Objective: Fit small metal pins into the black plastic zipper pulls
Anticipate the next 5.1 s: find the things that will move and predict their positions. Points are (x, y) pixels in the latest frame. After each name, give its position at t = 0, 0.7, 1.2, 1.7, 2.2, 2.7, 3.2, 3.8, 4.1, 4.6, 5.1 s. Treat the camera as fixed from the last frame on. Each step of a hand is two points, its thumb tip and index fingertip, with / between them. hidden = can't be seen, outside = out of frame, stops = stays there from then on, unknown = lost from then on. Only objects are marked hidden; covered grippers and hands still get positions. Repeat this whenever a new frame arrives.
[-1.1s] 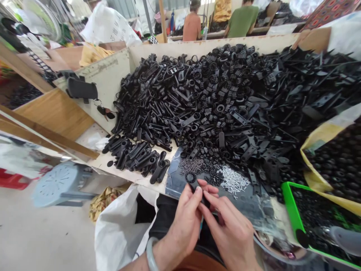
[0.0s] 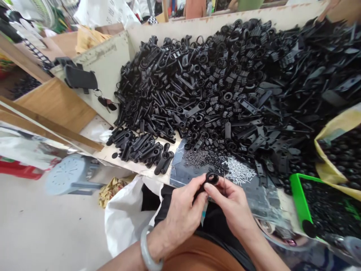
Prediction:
black ring-ended zipper pull: (208, 183) (155, 153) hidden hidden hidden hidden hidden hidden hidden hidden hidden
black ring-ended zipper pull: hidden (196, 143) (198, 139) (203, 181) (185, 197) (181, 188) (189, 188) (197, 191) (196, 190) (197, 191) (201, 198)
black ribbed plastic ring: hidden hidden hidden hidden hidden hidden (206, 173) (202, 186) (202, 185) (201, 186) (204, 195)
thin metal pin tool: hidden hidden hidden hidden hidden (198, 138) (207, 156) (225, 193) (225, 191) (229, 195) (230, 200)
left hand: (207, 192)/(211, 177) (158, 157)/(153, 147) (164, 154)/(160, 141) (197, 164)/(205, 163) (193, 180)/(190, 181) (187, 182)/(187, 178) (197, 182)/(201, 179) (207, 195)/(213, 187) (206, 194)/(212, 186) (208, 190)/(209, 187) (205, 199)/(211, 190)
right hand: (205, 183)/(204, 187) (197, 180)/(193, 179) (206, 133)/(204, 130) (212, 162)/(202, 161) (218, 158)/(212, 159) (200, 143)/(200, 143) (212, 171)/(210, 168) (210, 187)/(203, 183) (209, 185)/(205, 184) (209, 189)/(207, 187) (209, 197)/(207, 183)

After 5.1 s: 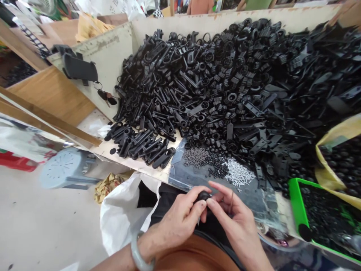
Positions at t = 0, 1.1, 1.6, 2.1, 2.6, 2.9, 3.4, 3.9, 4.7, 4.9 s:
black ring-ended zipper pull: (202, 198) (190, 195) (192, 197) (192, 213) (193, 213) (192, 211) (189, 208) (182, 179) (188, 175) (189, 178)
black ribbed plastic ring: (204, 196) (194, 189) (195, 191) (197, 200) (198, 201) (197, 199) (194, 200) (185, 175) (189, 171) (190, 174)
thin metal pin tool: (231, 202) (213, 188) (214, 193) (217, 199) (218, 198) (217, 196) (215, 197) (231, 185) (234, 185) (232, 188)
left hand: (205, 199)/(212, 190) (203, 204)/(197, 193) (203, 207)/(204, 197) (210, 214)/(211, 218) (214, 216)/(209, 227) (211, 212)/(204, 221) (205, 212)/(199, 214) (190, 179)/(189, 184) (204, 174)/(201, 178) (206, 177)/(202, 182)
right hand: (209, 197)/(208, 183) (199, 188)/(193, 181) (199, 193)/(192, 183) (202, 201)/(192, 190) (202, 201)/(192, 192) (201, 199)/(192, 191) (197, 201)/(191, 192) (213, 181)/(209, 178) (211, 177)/(207, 177) (210, 179)/(206, 179)

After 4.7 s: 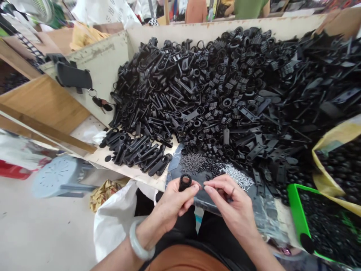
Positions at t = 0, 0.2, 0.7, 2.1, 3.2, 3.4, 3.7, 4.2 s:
black ring-ended zipper pull: (184, 184) (185, 188) (186, 193) (192, 210) (189, 197) (188, 196) (191, 195) (192, 194)
black ribbed plastic ring: (186, 180) (186, 184) (187, 188) (195, 198) (190, 192) (190, 191) (193, 192) (193, 190)
thin metal pin tool: (231, 196) (230, 199) (231, 206) (208, 209) (200, 201) (200, 201) stops
small metal pin: (203, 185) (202, 189) (202, 193) hidden hidden hidden hidden hidden
left hand: (201, 183)/(197, 188) (202, 188)/(198, 192) (204, 192)/(200, 196) (205, 214)/(202, 207) (197, 196)/(197, 200) (195, 194)/(197, 196) (197, 194)/(200, 197) (199, 194)/(199, 198)
right hand: (208, 186)/(204, 186) (206, 189)/(203, 189) (207, 195)/(203, 195) (201, 207)/(197, 202) (208, 206)/(196, 194) (221, 205)/(214, 192) (221, 201)/(211, 185) (212, 205)/(199, 195)

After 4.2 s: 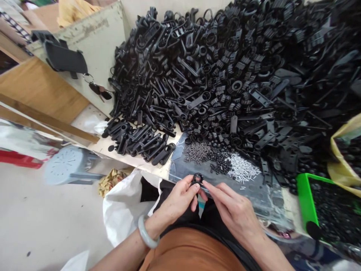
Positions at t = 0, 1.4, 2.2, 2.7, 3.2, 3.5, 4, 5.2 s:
black ring-ended zipper pull: (196, 183) (199, 184) (192, 182) (189, 167) (189, 174) (194, 175) (198, 175) (205, 187)
black ribbed plastic ring: (197, 179) (201, 181) (196, 170) (187, 159) (187, 165) (191, 166) (197, 169) (210, 183)
thin metal pin tool: (206, 190) hidden (259, 140) (228, 183) (228, 190) (227, 194) (227, 198) (232, 193)
left hand: (204, 183)/(203, 186) (201, 185)/(204, 183) (202, 175)/(203, 173) (200, 169)/(194, 161) (201, 174)/(195, 165) (201, 178)/(202, 170) (207, 178)/(208, 173) (204, 195)/(212, 188)
right hand: (216, 193)/(203, 183) (222, 204)/(206, 190) (256, 142)/(260, 137) (208, 184)/(200, 177) (212, 191)/(206, 176) (207, 194)/(203, 180) (206, 191)/(201, 181) (207, 188)/(206, 186)

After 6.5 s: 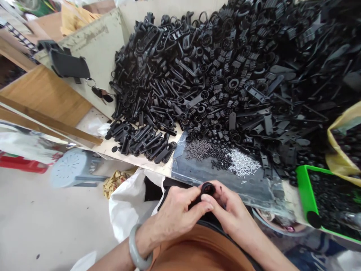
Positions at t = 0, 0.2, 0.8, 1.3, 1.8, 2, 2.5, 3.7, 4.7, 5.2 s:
black ring-ended zipper pull: (204, 192) (200, 188) (201, 187) (202, 194) (204, 192) (203, 193) (204, 194) (145, 144) hidden hidden
thin metal pin tool: hidden hidden (219, 183) (221, 199) (224, 195) (223, 199) (224, 199) hidden hidden (219, 132)
left hand: (210, 201)/(205, 210) (207, 198)/(205, 202) (203, 200)/(212, 187) (206, 206)/(213, 200) (211, 206)/(204, 175) (214, 208)/(216, 184) (217, 207)/(217, 182) (150, 149)/(150, 144) (200, 163)/(198, 163) (191, 163)/(197, 162)
right hand: (202, 193)/(202, 198) (199, 190)/(200, 193) (194, 190)/(189, 182) (196, 198)/(192, 196) (201, 195)/(198, 197) (200, 199)/(197, 202) (197, 201)/(195, 200) (174, 136)/(174, 137) (204, 189)/(200, 187) (220, 133)/(220, 134)

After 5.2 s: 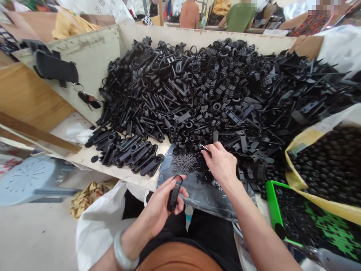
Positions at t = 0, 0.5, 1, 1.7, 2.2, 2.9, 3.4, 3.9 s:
black ring-ended zipper pull: (175, 193) (173, 196) (185, 202) (186, 203) (189, 207) (193, 210) (192, 211) (192, 215)
black ribbed plastic ring: hidden hidden (192, 195) (190, 198) (193, 203) (196, 207) (196, 207) (195, 212)
thin metal pin tool: (205, 149) (209, 167) (216, 196) (216, 207) (219, 220) (226, 235) (220, 232) (225, 224)
left hand: (178, 179)/(184, 177) (176, 181)/(184, 182) (187, 196)/(197, 192) (196, 203)/(198, 196) (195, 209)/(199, 202) (199, 212)/(202, 208) (199, 212)/(201, 212) (196, 218)/(202, 208)
right hand: (206, 150)/(206, 150) (207, 161)/(205, 160) (198, 193)/(193, 191) (197, 199)/(194, 197) (199, 207)/(196, 204) (203, 215)/(200, 209) (203, 216)/(200, 210) (203, 218)/(206, 201)

